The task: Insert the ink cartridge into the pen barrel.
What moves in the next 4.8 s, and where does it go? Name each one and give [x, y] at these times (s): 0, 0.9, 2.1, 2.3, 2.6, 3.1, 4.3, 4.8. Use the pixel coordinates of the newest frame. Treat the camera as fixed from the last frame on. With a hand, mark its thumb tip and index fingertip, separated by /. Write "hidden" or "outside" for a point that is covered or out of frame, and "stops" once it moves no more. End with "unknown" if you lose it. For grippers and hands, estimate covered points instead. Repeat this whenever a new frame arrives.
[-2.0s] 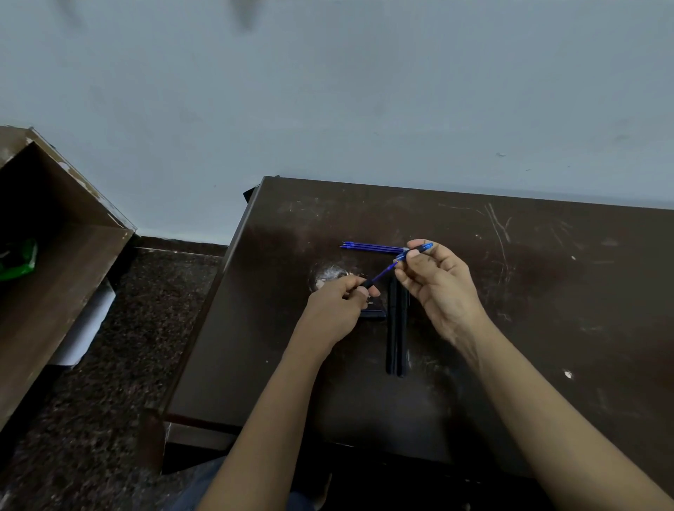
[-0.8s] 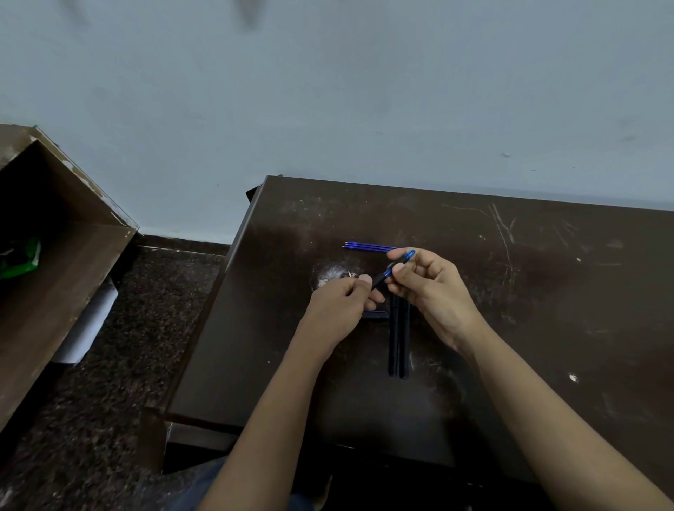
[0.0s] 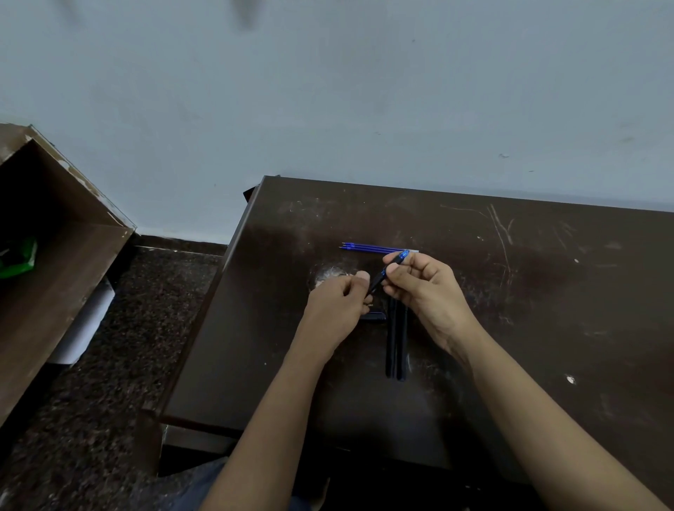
blue ink cartridge: [399, 259] [399, 257] [398, 259] [398, 258] [397, 259] [396, 259] [373, 258] [381, 269]
black pen barrel: [373, 288] [378, 284] [375, 283] [369, 290] [374, 285] [377, 287] [352, 275] [360, 282]
black pen cap: [372, 316] [372, 316] [372, 316] [372, 316] [372, 316] hidden [365, 320] [414, 265]
left hand: [366, 270]/[376, 286] [374, 281]/[383, 296] [379, 284]/[372, 283] [366, 268]/[379, 288] [374, 273]/[376, 285] [372, 276]/[389, 298] [347, 275]/[351, 275] [350, 282]/[359, 282]
right hand: [388, 269]/[380, 262] [388, 268]/[380, 261] [384, 270]/[378, 266] [382, 269]/[377, 265] [383, 270]/[376, 269] [382, 272]/[380, 277] [366, 321]/[361, 307] [421, 270]/[411, 260]

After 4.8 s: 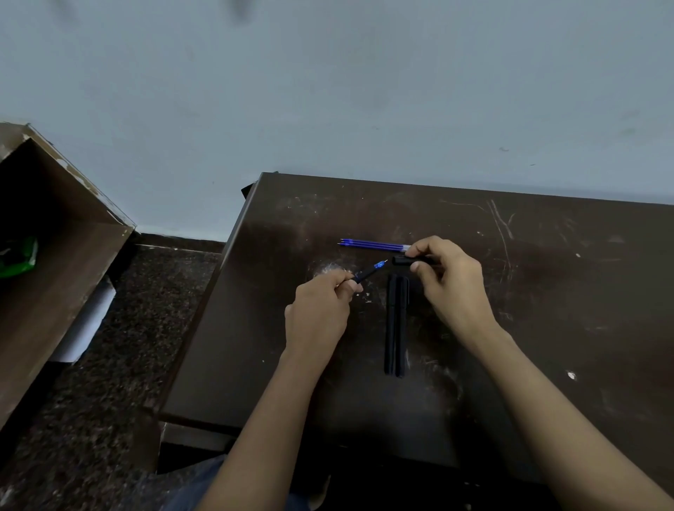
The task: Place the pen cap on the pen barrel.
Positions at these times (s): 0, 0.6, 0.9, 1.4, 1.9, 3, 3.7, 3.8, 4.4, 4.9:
black pen barrel: [358, 278] [367, 295] [373, 297] [380, 316] [383, 320] [351, 313] [349, 322] [349, 323] [347, 332] [347, 332]
black pen cap: [412, 260] [385, 290] [388, 285] [380, 286] [382, 287] [349, 282] [351, 285] stops
pair of black capped pens: [396, 326] [396, 326] [396, 326] [396, 324] [396, 324] [363, 320] stops
bunch of blue pen refills: [377, 245] [377, 245] [377, 245] [377, 245] [377, 245] [377, 245] [375, 244] [376, 244] [439, 304] [450, 318]
left hand: [348, 278]/[357, 278] [366, 293]/[371, 302] [370, 292]/[372, 294] [370, 292]/[361, 291] [382, 298]/[368, 290] [345, 299]/[335, 285] [361, 272]/[357, 270] [364, 271]/[360, 268] [422, 321]/[431, 301] [433, 323]/[442, 303]
right hand: [419, 265]/[409, 256] [397, 285]/[383, 281] [394, 277]/[386, 258] [397, 307]/[408, 275] [395, 306]/[405, 275] [362, 306]/[373, 274] [383, 242]/[377, 229] [389, 243]/[381, 237] [452, 314]/[449, 313] [451, 323]/[455, 317]

